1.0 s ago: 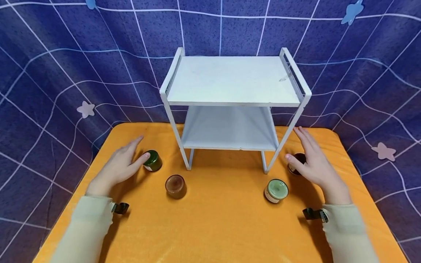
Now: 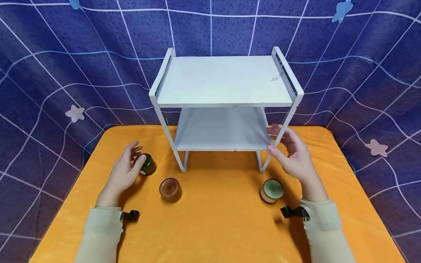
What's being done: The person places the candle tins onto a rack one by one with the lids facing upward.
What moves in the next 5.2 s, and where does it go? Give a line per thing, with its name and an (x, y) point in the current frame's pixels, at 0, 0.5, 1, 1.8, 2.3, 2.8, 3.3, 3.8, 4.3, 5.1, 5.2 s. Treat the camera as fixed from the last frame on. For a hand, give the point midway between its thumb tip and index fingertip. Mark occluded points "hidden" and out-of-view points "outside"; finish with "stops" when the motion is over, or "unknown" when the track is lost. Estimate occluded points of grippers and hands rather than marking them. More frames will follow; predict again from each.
green glass candle jar with black lid: (148, 165) (148, 165) (148, 165) (145, 163) (145, 163) (145, 163) (145, 164) (145, 164) (144, 164) (140, 161) (140, 160)
left hand: (137, 149) (139, 152) (143, 157) (142, 161) (143, 164) (143, 164) (143, 165) (142, 165) (143, 166) (140, 163) (140, 162)

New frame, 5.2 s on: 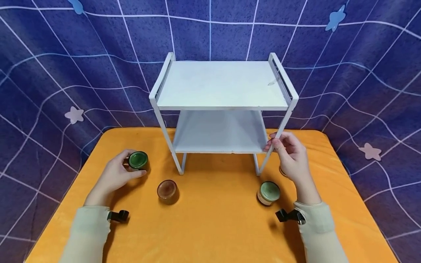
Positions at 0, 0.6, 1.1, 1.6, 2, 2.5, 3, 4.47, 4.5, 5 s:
green glass candle jar with black lid: (138, 161) (136, 160) (135, 159) (135, 156) (134, 153) (136, 149) (134, 141) (125, 118) (125, 117) (121, 112)
left hand: (138, 163) (135, 163) (133, 161) (133, 157) (130, 155) (132, 151) (132, 142) (122, 118) (122, 118) (119, 112)

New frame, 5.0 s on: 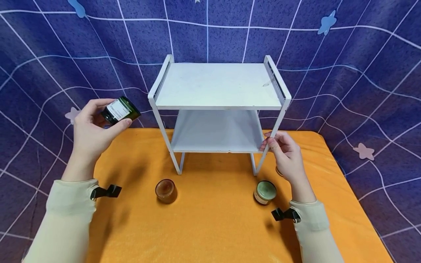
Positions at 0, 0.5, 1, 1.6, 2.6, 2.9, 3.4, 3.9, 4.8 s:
green glass candle jar with black lid: (120, 112) (120, 110) (119, 102) (118, 91) (117, 76) (117, 72) (125, 68) (133, 63) (152, 62)
left hand: (118, 112) (117, 109) (115, 102) (113, 91) (112, 74) (111, 70) (118, 63) (128, 59) (146, 57)

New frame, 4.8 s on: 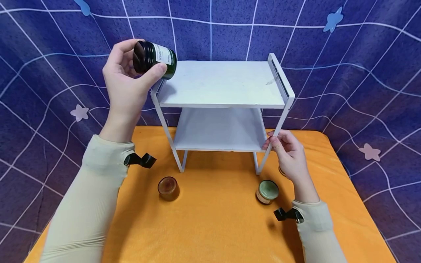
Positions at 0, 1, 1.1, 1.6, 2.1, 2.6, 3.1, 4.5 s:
green glass candle jar with black lid: (155, 60) (170, 64) (170, 65) (173, 69) (173, 72) stops
left hand: (149, 54) (162, 58) (164, 59) (170, 61) (172, 63) (173, 64) stops

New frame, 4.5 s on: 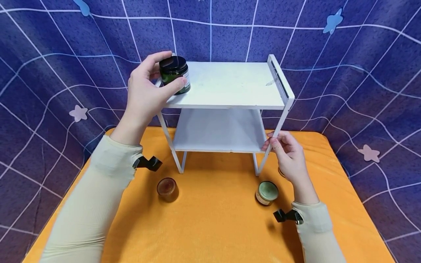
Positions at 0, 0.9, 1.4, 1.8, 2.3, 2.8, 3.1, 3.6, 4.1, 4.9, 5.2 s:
left hand: (175, 66) (163, 66) (141, 95) (149, 130) (161, 164) (164, 176) (165, 181) (167, 185) (169, 187) stops

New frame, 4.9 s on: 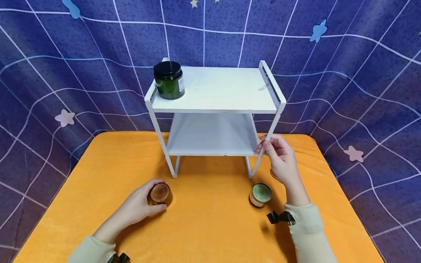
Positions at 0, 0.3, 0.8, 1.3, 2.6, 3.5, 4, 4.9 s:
amber glass candle jar: (160, 194) (160, 194) (160, 194) (160, 194) (160, 194) (157, 189) (154, 183) (149, 177)
left hand: (162, 194) (162, 194) (162, 195) (162, 195) (161, 194) (159, 189) (155, 185) (148, 177)

